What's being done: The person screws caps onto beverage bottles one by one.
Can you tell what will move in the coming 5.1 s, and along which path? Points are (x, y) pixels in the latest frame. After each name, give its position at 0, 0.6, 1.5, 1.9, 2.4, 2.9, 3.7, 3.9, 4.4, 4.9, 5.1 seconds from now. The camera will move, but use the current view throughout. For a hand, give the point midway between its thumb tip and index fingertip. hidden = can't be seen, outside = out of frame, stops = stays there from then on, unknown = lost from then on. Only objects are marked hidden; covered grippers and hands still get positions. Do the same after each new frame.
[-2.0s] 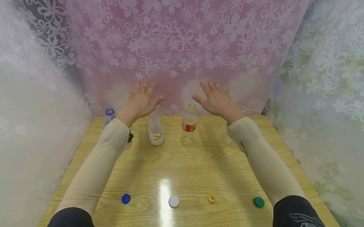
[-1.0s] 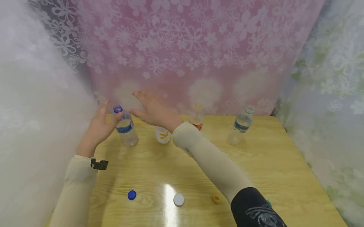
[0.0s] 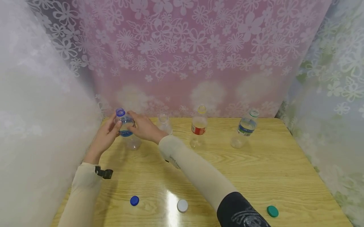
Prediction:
clear water bottle with blue label and blue neck ring: (127, 130) (128, 138) (152, 156) (159, 156) (159, 158) (158, 157) (156, 159) (157, 160) (156, 159) (157, 157) (156, 154)
blue bottle cap: (134, 201) (134, 201) (134, 201) (134, 201) (134, 201) (134, 201) (134, 201) (134, 201) (133, 202) (144, 183) (153, 170)
left hand: (124, 116) (126, 125) (153, 143) (160, 142) stops
right hand: (131, 119) (134, 128) (160, 147) (165, 146) (169, 148) (149, 184) (139, 202) (140, 202) (139, 203) (149, 185) (156, 172)

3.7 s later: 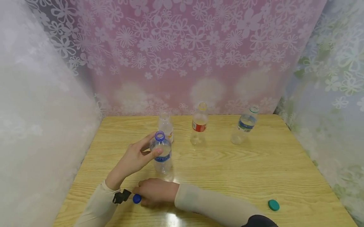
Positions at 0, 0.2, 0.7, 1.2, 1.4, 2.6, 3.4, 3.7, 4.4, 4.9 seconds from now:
blue bottle cap: (136, 199) (136, 199) (138, 199) (150, 179) (159, 164) (160, 133) stops
right hand: (144, 199) (145, 198) (144, 199) (154, 181) (163, 167) (163, 136) (164, 137) (164, 136) (164, 137) (162, 134)

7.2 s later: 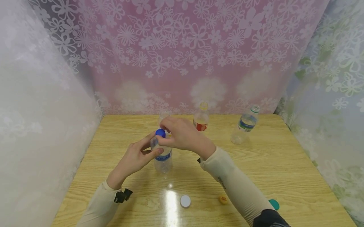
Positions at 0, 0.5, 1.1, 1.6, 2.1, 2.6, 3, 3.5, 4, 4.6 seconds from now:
right hand: (166, 135) (166, 133) (169, 137) (168, 136) (167, 136) (169, 136) (167, 136) (169, 136) (169, 137) (173, 139)

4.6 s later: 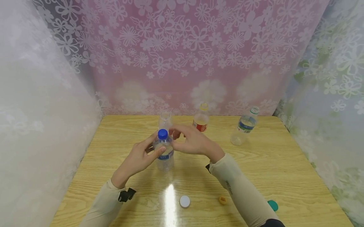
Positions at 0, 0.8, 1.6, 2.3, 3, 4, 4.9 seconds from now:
clear water bottle with blue label and blue neck ring: (165, 153) (160, 150) (141, 137) (138, 131) stops
blue bottle cap: (163, 134) (157, 131) (136, 119) (132, 113) stops
left hand: (168, 139) (163, 137) (144, 124) (138, 118) (138, 117) (137, 125) (166, 129)
right hand: (173, 139) (167, 141) (146, 127) (142, 121) (144, 121) (164, 116) (175, 115)

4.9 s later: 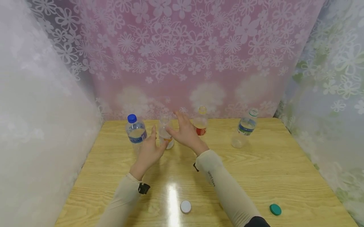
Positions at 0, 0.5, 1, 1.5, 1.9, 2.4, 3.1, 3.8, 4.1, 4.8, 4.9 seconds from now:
clear bottle with white and yellow label: (166, 132) (166, 132) (164, 130) (164, 131) (165, 134) (169, 148) (174, 165) (176, 167) stops
left hand: (165, 133) (167, 130) (169, 129) (169, 129) (170, 132) (173, 144) (177, 161) stops
right hand: (174, 119) (172, 122) (172, 122) (171, 123) (172, 126) (175, 138) (178, 156) (179, 160) (180, 161) (188, 177) (189, 183)

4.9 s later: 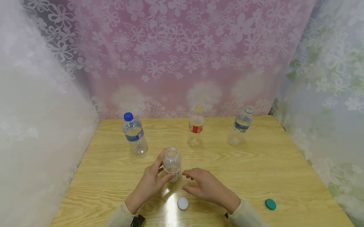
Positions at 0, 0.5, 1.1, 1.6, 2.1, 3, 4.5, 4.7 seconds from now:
white bottle cap: (183, 203) (183, 203) (183, 202) (189, 173) (184, 152) (172, 151) stops
right hand: (186, 181) (186, 200) (186, 203) (192, 176) (187, 154) (176, 153) stops

